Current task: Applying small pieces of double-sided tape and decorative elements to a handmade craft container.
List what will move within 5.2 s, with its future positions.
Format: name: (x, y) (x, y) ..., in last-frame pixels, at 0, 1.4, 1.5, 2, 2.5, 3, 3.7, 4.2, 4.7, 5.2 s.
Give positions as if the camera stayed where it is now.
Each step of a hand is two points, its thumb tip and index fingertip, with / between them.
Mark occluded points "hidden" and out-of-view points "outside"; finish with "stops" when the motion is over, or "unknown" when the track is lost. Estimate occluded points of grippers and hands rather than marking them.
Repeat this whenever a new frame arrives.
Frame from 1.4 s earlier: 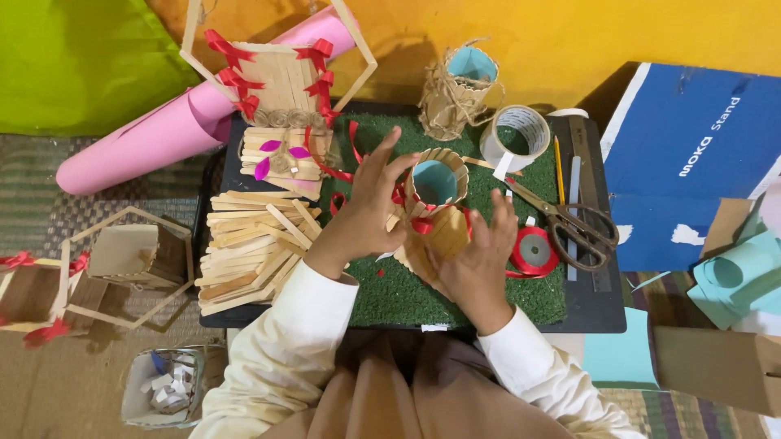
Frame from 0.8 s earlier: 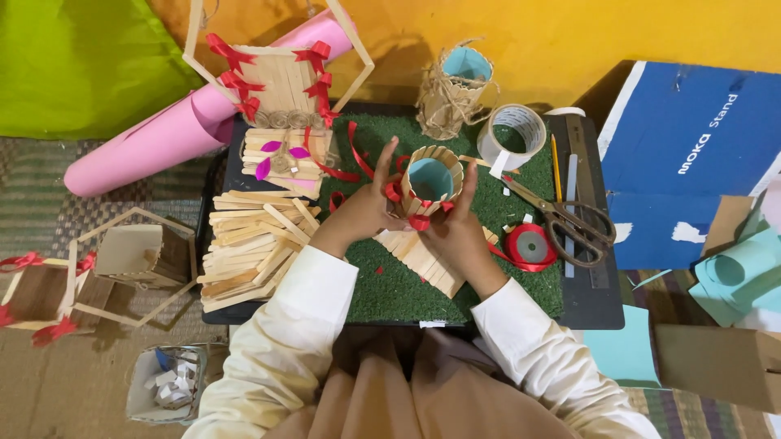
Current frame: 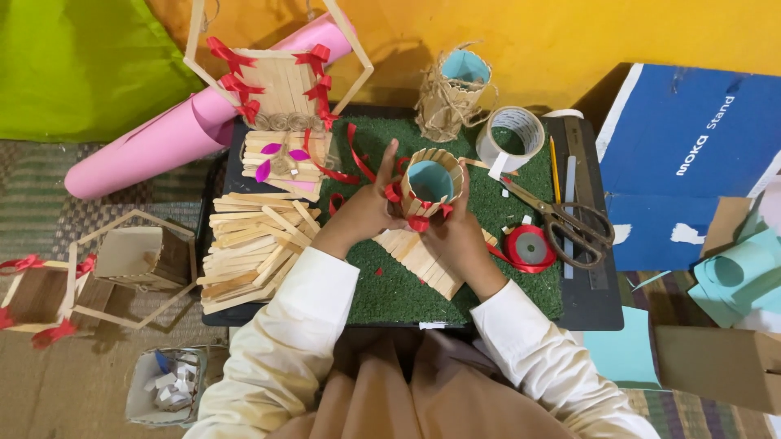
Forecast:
red ribbon strip: (497, 252) (439, 208) (439, 208) (438, 207) (436, 207) (460, 220) (471, 260) stops
left hand: (416, 230)/(396, 139) (419, 203)/(433, 166) (419, 204)/(433, 165) (425, 204)/(434, 165) (426, 206)/(433, 166) (423, 204)/(431, 165) (422, 201)/(428, 161) (423, 203)/(429, 172) (407, 214)/(385, 132) (419, 225)/(383, 131)
right hand: (408, 220)/(440, 182) (466, 211)/(448, 203) (466, 211)/(447, 205) (464, 211)/(445, 205) (465, 210)/(446, 205) (454, 223)/(467, 200) (404, 219)/(457, 165) (401, 223)/(440, 166) (404, 238)/(423, 181) (489, 239)/(479, 159)

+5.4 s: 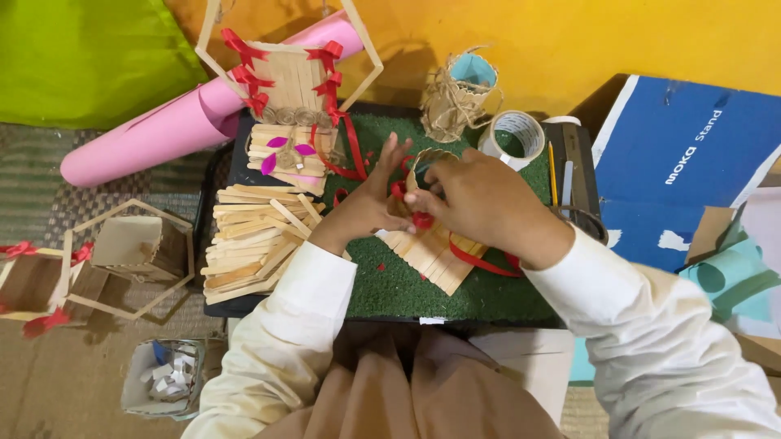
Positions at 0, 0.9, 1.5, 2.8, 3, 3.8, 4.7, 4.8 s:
red ribbon strip: (473, 260) (473, 260) (473, 260) (473, 260) (454, 212) (445, 202) (459, 215) (460, 211)
left hand: (420, 236)/(391, 132) (415, 222)/(390, 136) (411, 232)/(397, 141) (408, 239)/(373, 129) (415, 207)/(399, 148) (445, 203)/(454, 160) (440, 202)/(447, 163) (439, 201)/(446, 164)
right hand: (418, 202)/(435, 191) (411, 210)/(414, 188) (403, 211)/(413, 185) (447, 224)/(471, 197) (446, 218)/(453, 205) (459, 204)/(455, 198) (441, 227)/(456, 202) (458, 213)/(458, 207)

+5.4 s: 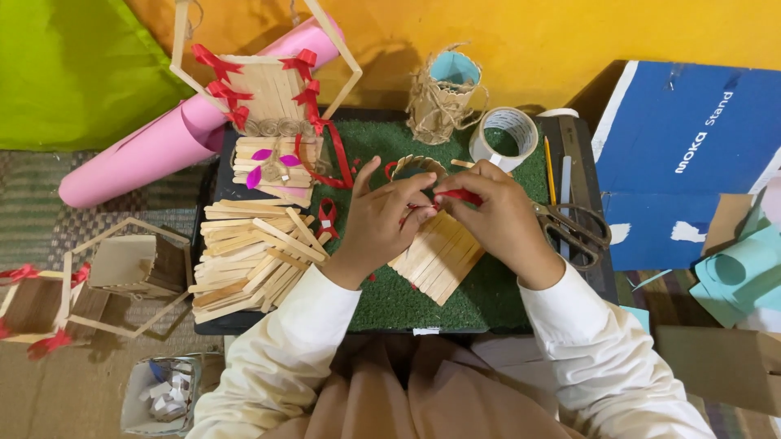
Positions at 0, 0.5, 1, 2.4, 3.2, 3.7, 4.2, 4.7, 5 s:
red ribbon strip: (456, 195) (460, 193) (463, 207) (457, 217) (459, 215) (462, 218) stops
right hand: (443, 201)/(443, 190) (449, 197)/(448, 189) (447, 200)/(450, 199) (453, 216)/(456, 217) (449, 212)/(448, 211) stops

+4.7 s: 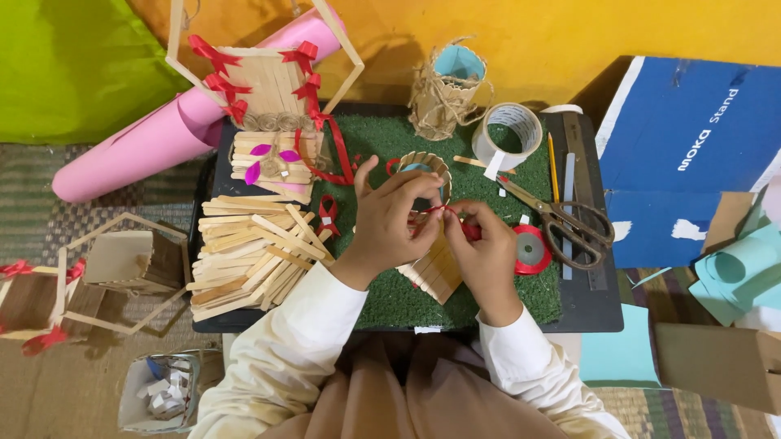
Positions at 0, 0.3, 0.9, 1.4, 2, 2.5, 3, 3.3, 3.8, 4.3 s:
red ribbon strip: (461, 221) (461, 220) (459, 222) (459, 222) (461, 216) (462, 217) (458, 218) (465, 210) (471, 209) (474, 208)
left hand: (437, 208)/(443, 183) (437, 209)/(440, 185) (434, 208)/(443, 180) (433, 211)/(445, 180) (430, 205)/(442, 182) (431, 201)/(440, 179) (431, 200)/(442, 180) (431, 207)/(443, 181) (429, 216)/(436, 182) (411, 206)/(429, 176)
right hand: (448, 213)/(448, 213) (453, 210)/(450, 207) (447, 216)/(443, 211) (447, 216)/(443, 213) (448, 210)/(449, 207) (450, 209)/(449, 208) (443, 208)/(447, 207) (451, 204)/(452, 203) (457, 204)/(456, 202) (461, 205)/(459, 198)

